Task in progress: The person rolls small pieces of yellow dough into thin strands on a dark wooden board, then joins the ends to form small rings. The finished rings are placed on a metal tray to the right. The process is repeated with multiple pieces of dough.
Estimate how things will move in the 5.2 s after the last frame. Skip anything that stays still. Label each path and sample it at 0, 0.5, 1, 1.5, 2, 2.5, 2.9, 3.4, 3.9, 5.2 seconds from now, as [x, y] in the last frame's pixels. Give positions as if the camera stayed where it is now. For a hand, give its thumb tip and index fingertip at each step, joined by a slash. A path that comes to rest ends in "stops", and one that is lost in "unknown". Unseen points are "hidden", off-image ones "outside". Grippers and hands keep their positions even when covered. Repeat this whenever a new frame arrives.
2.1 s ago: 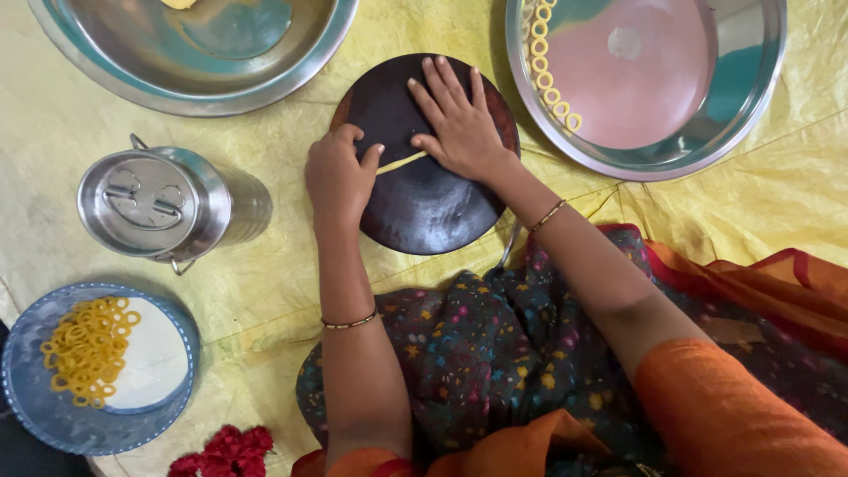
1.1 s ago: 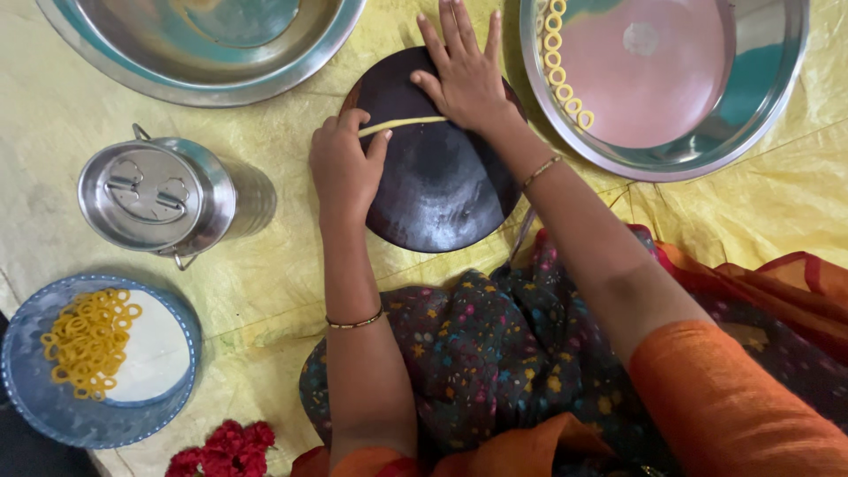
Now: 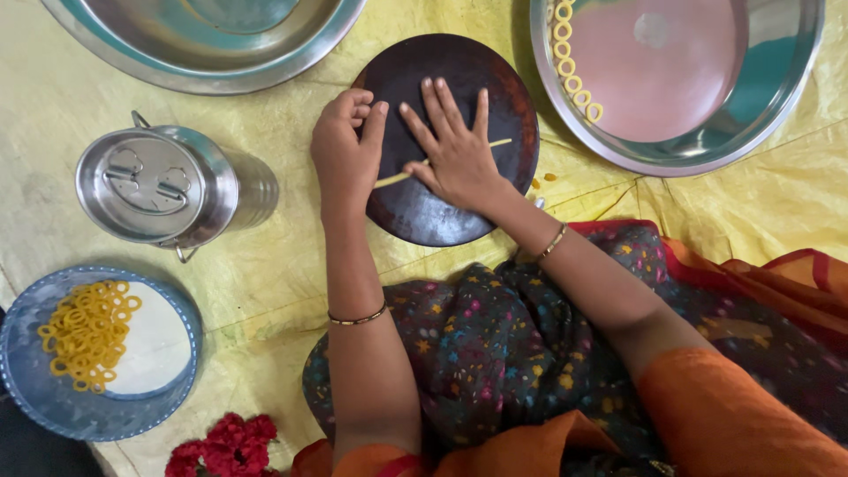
yellow dough strand: [421, 166] [419, 114] [412, 181] [439, 185] [452, 177] [467, 151] [460, 136] [361, 214] [463, 143] [369, 214]
left hand: [382, 103]/[369, 96] [376, 98]/[366, 94] [379, 98]/[369, 93] [421, 122]/[413, 112] [458, 159]/[454, 141] [466, 162]/[459, 158] [460, 140]/[461, 143] [464, 149]/[467, 145] [459, 144]/[462, 147] [476, 144]/[477, 124]
right hand: [401, 166]/[404, 104] [378, 61]/outside [404, 175]/[407, 111] [506, 159]/[522, 103] [514, 150]/[516, 142] [521, 128]/[525, 118] [491, 160]/[484, 151] [477, 142]/[479, 123] [480, 145]/[471, 126] [483, 152]/[482, 115]

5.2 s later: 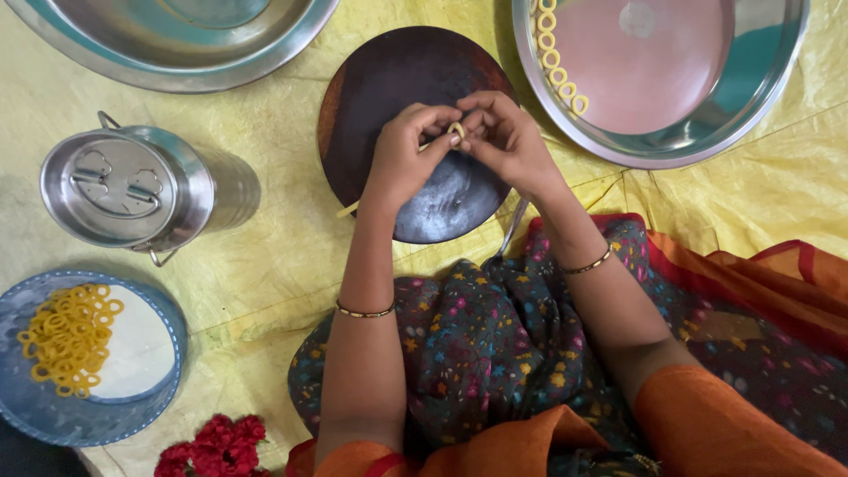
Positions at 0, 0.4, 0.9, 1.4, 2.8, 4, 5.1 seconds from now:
yellow dough strand: [348, 209] [343, 211] [428, 144] stops
small yellow dough ring: [456, 133] [455, 136] [456, 137] [449, 125] [431, 104] [423, 99] [566, 95]
left hand: [456, 137]/[456, 116] [456, 138]/[450, 133] [445, 119]/[454, 134] [439, 121]/[444, 127] [420, 113]/[428, 108] [423, 105]/[423, 95] [454, 115]/[459, 107]
right hand: [463, 145]/[461, 107] [467, 141]/[464, 103] [469, 132]/[468, 95] [480, 118]/[491, 75] [484, 122]/[481, 96] [487, 124]/[478, 111] [564, 97]/[562, 89]

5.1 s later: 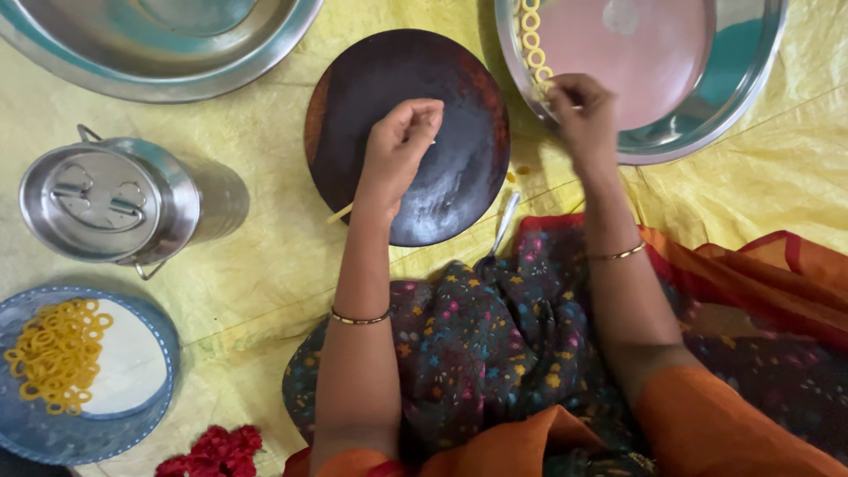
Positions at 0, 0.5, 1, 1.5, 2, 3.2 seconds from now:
yellow dough strand: [342, 212] [342, 212] [342, 212] [387, 170] [397, 176] [403, 188]
small yellow dough ring: [551, 93] [588, 111] [583, 112] [577, 116] stops
left hand: [439, 119]/[444, 110] [439, 123]/[441, 111] [399, 111]/[394, 101] [366, 107]/[364, 98] [368, 106]/[365, 97] [328, 91]/[333, 78]
right hand: [550, 95]/[548, 86] [598, 110]/[599, 99] [588, 108]/[596, 95] [431, 159]/[427, 135] [458, 143]/[459, 135] [374, 226]/[386, 151]

